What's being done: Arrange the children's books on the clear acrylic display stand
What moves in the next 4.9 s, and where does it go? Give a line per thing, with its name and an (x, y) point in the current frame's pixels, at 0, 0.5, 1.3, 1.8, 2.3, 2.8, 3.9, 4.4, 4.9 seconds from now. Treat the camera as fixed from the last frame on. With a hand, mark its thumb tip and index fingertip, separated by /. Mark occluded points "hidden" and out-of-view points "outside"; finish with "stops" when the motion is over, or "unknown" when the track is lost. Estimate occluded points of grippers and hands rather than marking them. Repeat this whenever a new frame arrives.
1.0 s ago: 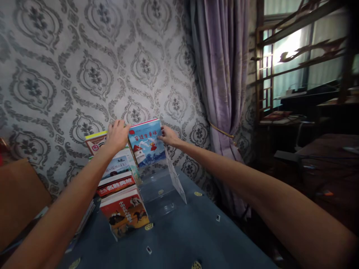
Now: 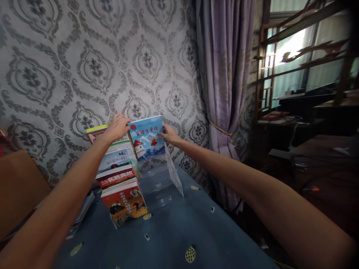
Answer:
small blue carp storybook: hidden hidden (56, 216) (60, 211) (59, 212) (58, 211) (71, 260) outside outside
left hand: (128, 127)/(131, 124) (108, 126)/(114, 122) (76, 239)/(80, 228) (75, 215)/(65, 211) (71, 214)/(67, 219) (65, 216)/(65, 216) outside outside outside/(98, 263)
right hand: (159, 134)/(158, 129) (160, 135)/(160, 129) (120, 264)/(123, 268) outside outside outside (127, 255)/(125, 249) (130, 268)/(127, 251) outside/(127, 255)

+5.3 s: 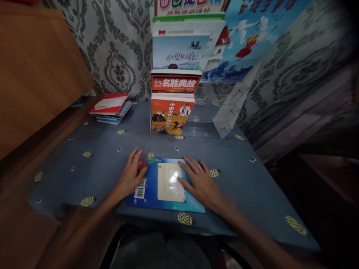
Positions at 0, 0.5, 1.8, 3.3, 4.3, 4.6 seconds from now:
small blue carp storybook: (167, 184) (162, 182) (161, 180) (167, 177) (174, 179) (176, 179)
left hand: (144, 165)/(142, 151) (136, 163)/(138, 158) (134, 161)/(139, 159) (151, 183)/(157, 180) (149, 182)/(154, 184) (152, 187)/(160, 182)
right hand: (178, 177)/(177, 163) (149, 167)/(144, 160) (154, 167)/(146, 164) (157, 181)/(159, 189) (162, 184)/(159, 191) (166, 181)/(154, 173)

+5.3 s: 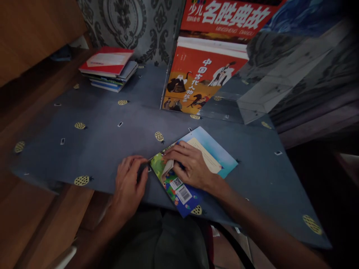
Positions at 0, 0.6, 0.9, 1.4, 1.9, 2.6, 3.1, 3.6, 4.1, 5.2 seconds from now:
small blue carp storybook: (192, 169) (194, 168) (193, 167) (193, 167) (196, 168) (199, 169) (201, 168) (198, 169) (196, 167) (195, 167)
left hand: (144, 167)/(148, 163) (148, 159)/(151, 160) (149, 157)/(152, 160) (148, 158)/(152, 159) (153, 160)/(154, 159) (158, 161)/(155, 156) (165, 154)/(158, 155) (165, 164)/(158, 156) (162, 161)/(157, 157) (151, 165)/(149, 158)
right hand: (174, 161)/(164, 163) (173, 161)/(163, 162) (170, 161)/(160, 162) (158, 175)/(164, 167) (160, 176)/(169, 170) (163, 175)/(170, 170) (167, 177)/(168, 162) (170, 167)/(162, 152) (169, 166)/(166, 162) (170, 172)/(170, 173)

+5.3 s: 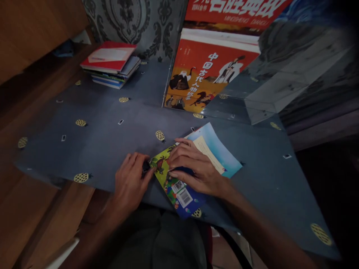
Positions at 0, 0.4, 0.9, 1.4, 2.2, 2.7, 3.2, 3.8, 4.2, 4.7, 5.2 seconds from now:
small blue carp storybook: (195, 169) (194, 169) (195, 169) (198, 170) (197, 171) (201, 173) (204, 179) (206, 178) (200, 176) (197, 173) (197, 173)
left hand: (152, 164)/(150, 161) (145, 159)/(148, 164) (148, 162)/(148, 166) (151, 161)/(153, 165) (165, 162)/(155, 156) (174, 173)/(162, 158) (183, 187)/(170, 167) (181, 185)/(179, 177) (177, 189)/(182, 182) (162, 164)/(163, 170) (161, 161)/(154, 164)
right hand: (169, 172)/(169, 174) (166, 172)/(167, 172) (166, 174)/(166, 172) (167, 175)/(167, 173) (168, 175)/(168, 170) (174, 187)/(177, 173) (192, 181)/(185, 191) (189, 185)/(184, 191) (181, 176)/(179, 184) (177, 170)/(168, 176) (161, 179)/(161, 160)

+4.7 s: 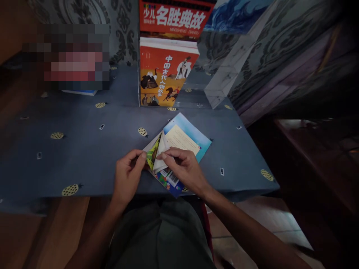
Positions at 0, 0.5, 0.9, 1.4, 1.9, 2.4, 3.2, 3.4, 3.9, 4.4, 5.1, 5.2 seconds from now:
small blue carp storybook: (177, 152) (177, 153) (176, 155) (175, 160) (155, 156) (119, 142) (129, 144) (134, 141) (138, 143) (139, 143) (142, 141) (142, 141)
left hand: (148, 153)/(150, 158) (146, 150)/(141, 156) (144, 149)/(140, 149) (154, 156)/(144, 156) (139, 152)/(127, 162) (139, 158)/(136, 159) (148, 165)/(137, 166) (154, 162)/(144, 163) (154, 159)/(147, 162) (161, 171)/(161, 164) (162, 166)/(160, 165) (162, 166)/(160, 164)
right hand: (160, 154)/(155, 162) (150, 166)/(147, 150) (153, 168)/(147, 152) (193, 153)/(192, 142) (164, 159)/(162, 141) (132, 117)/(123, 123) (143, 145)/(137, 147) (148, 145)/(140, 146) (155, 142)/(146, 148) (161, 149)/(150, 146) (163, 153)/(153, 141) (163, 154)/(153, 141)

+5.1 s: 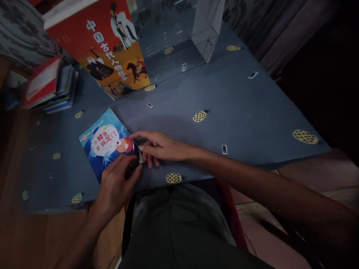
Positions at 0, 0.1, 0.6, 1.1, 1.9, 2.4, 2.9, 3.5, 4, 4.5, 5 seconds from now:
small blue carp storybook: (109, 146) (109, 146) (107, 154) (107, 160) (106, 163) (107, 158) (108, 157) (107, 154) (108, 154) (108, 151) (111, 145)
right hand: (138, 150)/(125, 141) (138, 151)/(125, 140) (143, 165)/(123, 139) (141, 167)/(125, 149) (140, 166)/(137, 160) (142, 163)/(138, 160) (142, 162)/(142, 158) (143, 162)/(141, 160) (146, 162)/(140, 162) (149, 149)/(137, 152) (146, 158)/(144, 160)

